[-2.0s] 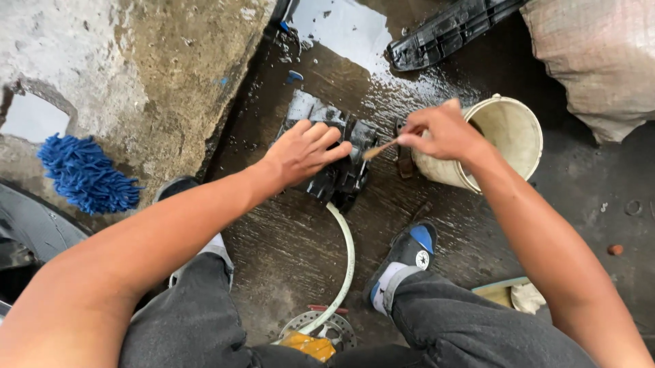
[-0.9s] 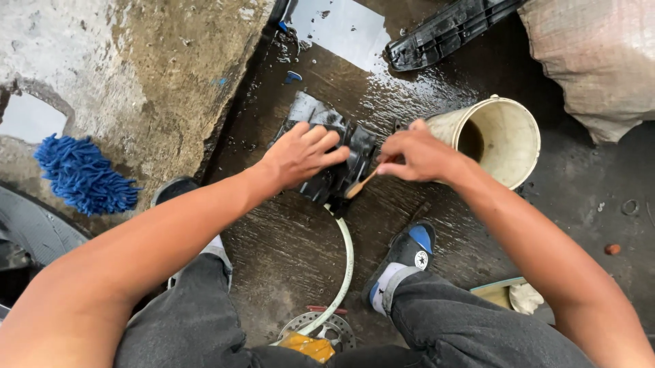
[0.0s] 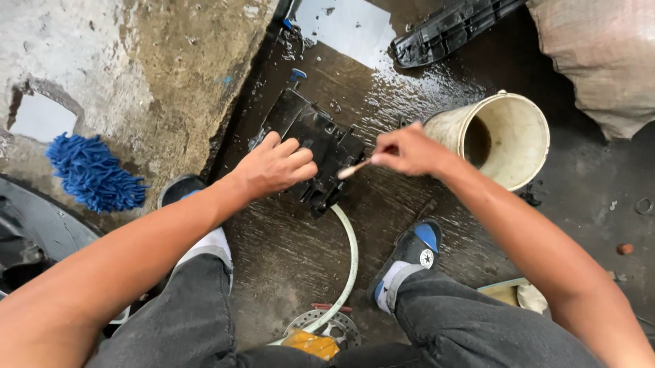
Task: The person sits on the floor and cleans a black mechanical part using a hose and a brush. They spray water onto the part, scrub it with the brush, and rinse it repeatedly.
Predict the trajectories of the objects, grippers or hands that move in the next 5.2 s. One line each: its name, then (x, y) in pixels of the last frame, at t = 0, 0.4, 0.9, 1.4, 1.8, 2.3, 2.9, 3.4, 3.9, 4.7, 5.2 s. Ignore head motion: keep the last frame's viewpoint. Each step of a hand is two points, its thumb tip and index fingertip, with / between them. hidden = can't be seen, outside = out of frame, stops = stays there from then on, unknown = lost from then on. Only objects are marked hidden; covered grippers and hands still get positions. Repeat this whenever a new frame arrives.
black plastic airbox housing: (311, 149) (304, 150) (307, 150) (306, 150) (301, 152) (309, 155) (278, 157) (247, 152) (274, 136) (312, 134) (310, 137)
orange toothbrush: (361, 165) (359, 162) (360, 164) (360, 166) (366, 151) (363, 168) (508, 141) (472, 133) (468, 138) (476, 132) (502, 139)
left hand: (308, 161)/(307, 164) (310, 164)/(308, 165) (311, 167)/(309, 166) (310, 166)/(309, 167) (308, 165)/(310, 167) (304, 177)/(301, 179) (218, 165)/(237, 158) (206, 147)/(189, 127) (229, 124)/(236, 124) (293, 93)/(284, 76) (284, 183)/(297, 127)
right hand: (374, 160)/(381, 160) (370, 157)/(376, 154) (370, 162)/(375, 156) (370, 164)/(376, 160) (377, 151)/(384, 146) (374, 166)/(384, 162) (545, 149)/(549, 148) (477, 140)/(479, 138) (474, 145)/(473, 141) (482, 145)/(481, 138) (537, 152)/(533, 148)

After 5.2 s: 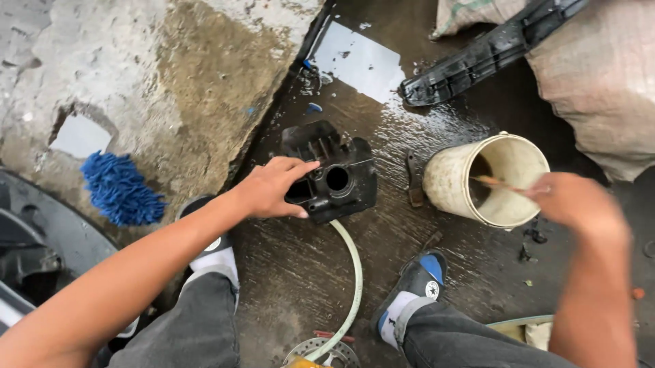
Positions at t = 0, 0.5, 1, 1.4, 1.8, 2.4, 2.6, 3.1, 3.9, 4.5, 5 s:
black plastic airbox housing: (325, 174) (324, 167) (326, 166) (328, 166) (329, 165) (337, 161) (338, 151) (356, 153) (347, 154) (344, 148) (345, 144)
orange toothbrush: (508, 187) (390, 191) (390, 185) (377, 189) (372, 190) (475, 123) (449, 127) (480, 137) (470, 152) (395, 168) (399, 180)
white plastic bucket: (489, 181) (489, 181) (489, 181) (489, 181) (489, 181) (494, 173) (482, 161) (458, 153) stops
left hand: (298, 215)/(314, 164) (322, 210)/(322, 159) (322, 205)/(325, 158) (323, 204)/(326, 158) (324, 203)/(326, 157) (327, 195)/(330, 152) (326, 182)/(325, 139) (336, 194)/(353, 147) (338, 198)/(342, 146) (341, 187)/(339, 140) (343, 185)/(338, 139)
right hand: (541, 202)/(537, 197) (413, 200)/(409, 193) (406, 191)/(410, 187) (396, 193)/(399, 190) (392, 192)/(394, 192) (467, 155)/(476, 160) (450, 161)/(455, 160) (504, 144)/(489, 154) (498, 174)/(489, 164) (402, 191)/(401, 196) (406, 202)/(405, 210)

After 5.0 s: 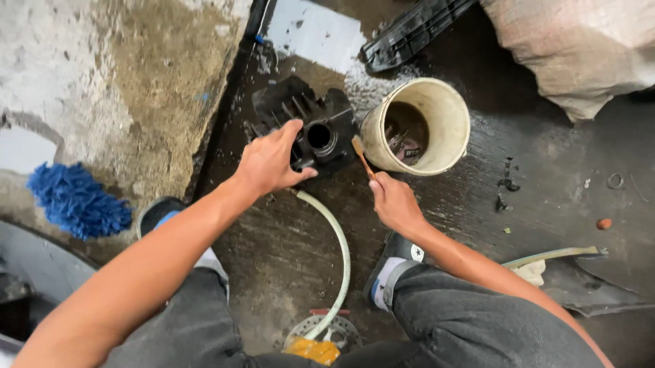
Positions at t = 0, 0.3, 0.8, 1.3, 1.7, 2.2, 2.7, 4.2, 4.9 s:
orange toothbrush: (364, 162) (352, 144) (356, 158) (362, 168) (366, 157) (364, 167) (365, 152) (361, 162) (379, 114)
right hand: (374, 183)/(374, 191) (366, 163)/(362, 169) (368, 173)/(367, 181) (374, 184)/(370, 191) (377, 175)/(372, 182) (375, 184)/(368, 195) (370, 165)/(360, 176) (370, 180)/(376, 190) (403, 138)/(400, 134)

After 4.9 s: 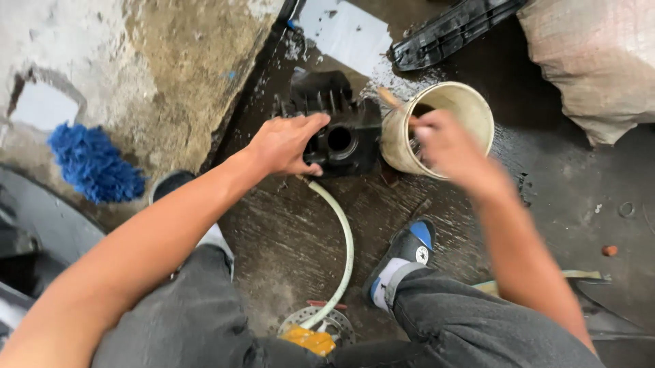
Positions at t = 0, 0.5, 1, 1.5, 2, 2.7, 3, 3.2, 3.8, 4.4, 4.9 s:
orange toothbrush: (399, 107) (432, 131) (391, 143) (350, 140) (362, 151) (352, 136) (352, 141) (352, 144) (353, 105) (354, 115) (339, 124)
left hand: (316, 170)/(323, 119) (314, 173)/(315, 121) stops
right hand: (421, 133)/(417, 130) (444, 140)/(444, 135) (423, 147)/(417, 141) (376, 144)/(380, 141) (392, 151)/(391, 151) (370, 119)/(383, 119) (367, 127)/(382, 128) (370, 131)/(385, 135) (365, 87)/(373, 76) (361, 102)/(371, 90) (352, 110)/(362, 99)

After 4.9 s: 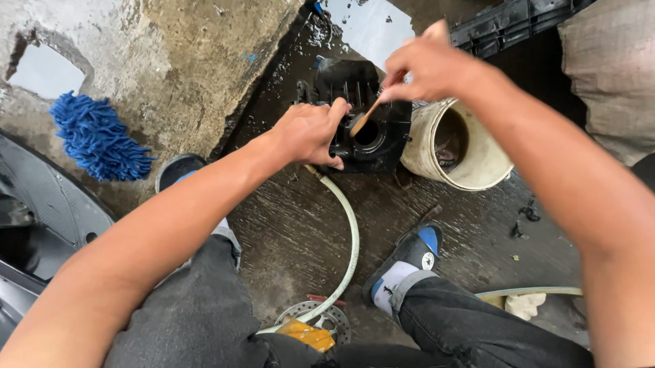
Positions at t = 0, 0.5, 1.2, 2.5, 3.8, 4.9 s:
orange toothbrush: (366, 116) (368, 114) (377, 129) (389, 112) (361, 128) (380, 131)
right hand: (383, 102)/(394, 91) (383, 98)/(392, 91) (392, 118)/(407, 114) (401, 94)/(414, 87) (375, 109)/(380, 103) (403, 122)/(410, 120)

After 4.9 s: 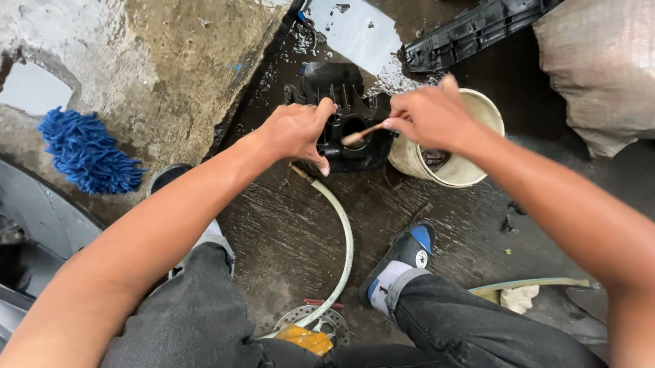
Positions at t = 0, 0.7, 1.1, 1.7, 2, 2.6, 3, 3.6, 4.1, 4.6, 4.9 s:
orange toothbrush: (367, 132) (437, 137) (417, 165) (372, 152) (370, 155) (375, 149) (380, 155) (378, 164) (452, 140) (455, 107) (358, 112)
left hand: (325, 172)/(326, 113) (320, 167)/(328, 109) (317, 161)/(332, 103) (323, 159)/(335, 105) (324, 159)/(336, 104) (324, 159)/(336, 103) (323, 157)/(337, 102) (318, 161)/(338, 99) (301, 156)/(320, 117) (312, 156)/(319, 111) (310, 152)/(318, 112)
right hand: (389, 123)/(396, 120) (455, 146)/(452, 137) (466, 182)/(447, 168) (384, 129)/(389, 126) (387, 128)/(394, 128) (386, 127)/(393, 125) (389, 131)/(395, 128) (388, 145)/(393, 145) (477, 132)/(480, 136) (488, 93)/(505, 80) (369, 95)/(387, 83)

